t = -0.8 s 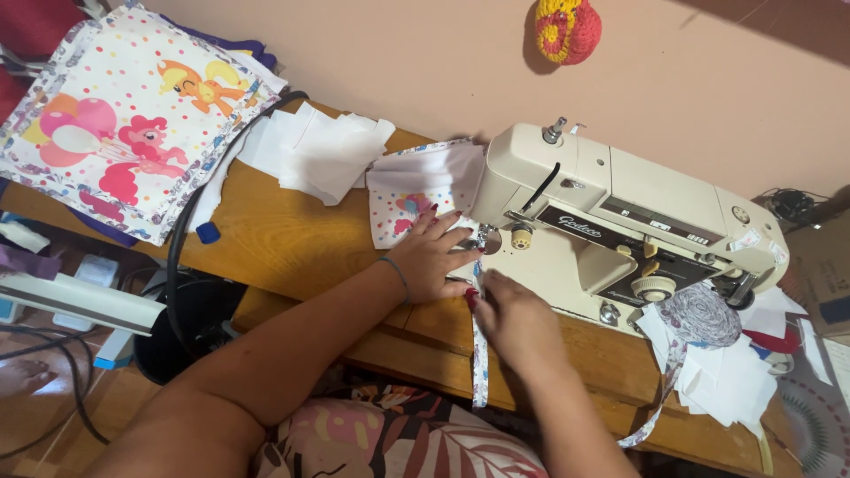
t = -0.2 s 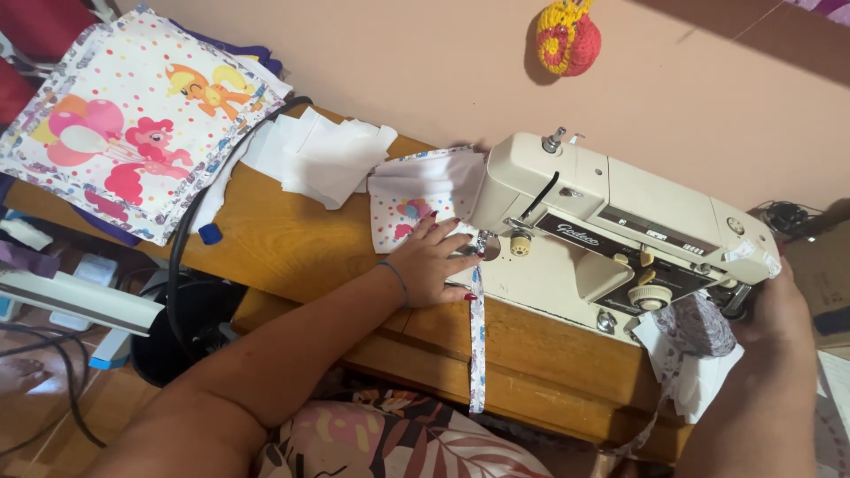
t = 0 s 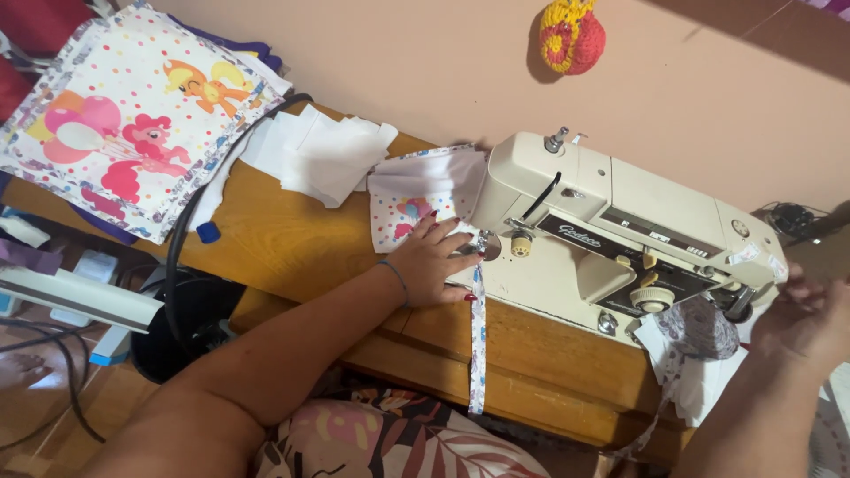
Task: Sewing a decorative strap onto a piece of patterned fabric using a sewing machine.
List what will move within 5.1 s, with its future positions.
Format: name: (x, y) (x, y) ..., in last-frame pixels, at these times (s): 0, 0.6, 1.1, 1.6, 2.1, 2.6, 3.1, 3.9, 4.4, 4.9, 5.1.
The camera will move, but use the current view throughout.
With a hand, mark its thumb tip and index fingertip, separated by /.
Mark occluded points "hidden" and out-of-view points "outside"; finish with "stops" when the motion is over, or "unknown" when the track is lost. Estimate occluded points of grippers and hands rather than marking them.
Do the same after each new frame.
white pony-print fabric piece: (424, 200) (425, 202) (426, 202) (424, 203) (424, 202) (425, 202) (432, 198) (419, 271) (396, 250) (365, 259) (364, 254)
floral patterned strap: (477, 343) (477, 343) (477, 343) (477, 343) (477, 343) (477, 343) (477, 343) (515, 293) (515, 294) (514, 357) (515, 351)
left hand: (464, 297)/(479, 259) (464, 300)/(480, 260) (465, 302)/(480, 261) (465, 300)/(480, 260) (463, 294)/(478, 256) (384, 242)/(403, 217) (386, 220)/(402, 210) (366, 227)/(343, 211) (332, 197)/(343, 172) (461, 282)/(470, 265) (473, 277)/(472, 252)
right hand: (808, 270)/(790, 252) (785, 260)/(786, 255) (775, 277)/(783, 260) (790, 269)/(772, 261) (719, 335)/(770, 311) (529, 263)/(519, 264) (529, 203)/(523, 211) (472, 325)/(468, 300) (475, 328)/(454, 309) (509, 277)/(496, 266) (508, 271)/(497, 260)

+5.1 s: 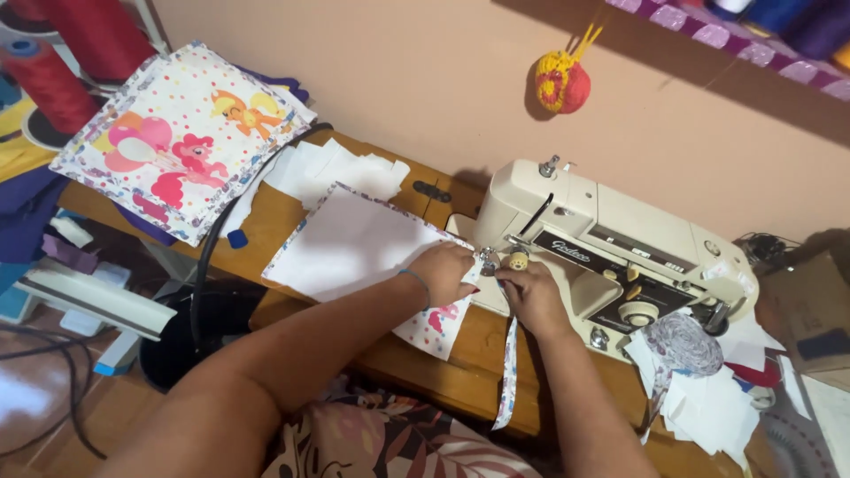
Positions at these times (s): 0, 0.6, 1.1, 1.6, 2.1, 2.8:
floral patterned strap: (510, 353) (514, 350) (482, 347) (480, 344) (486, 342) (487, 342)
left hand: (472, 287)/(471, 264) (470, 275)/(475, 269) (470, 258)/(461, 267) (473, 262)/(470, 258) (469, 251)/(467, 248) (464, 255)/(467, 254)
right hand: (504, 281)/(494, 271) (506, 298)/(496, 276) (485, 298)/(488, 273) stops

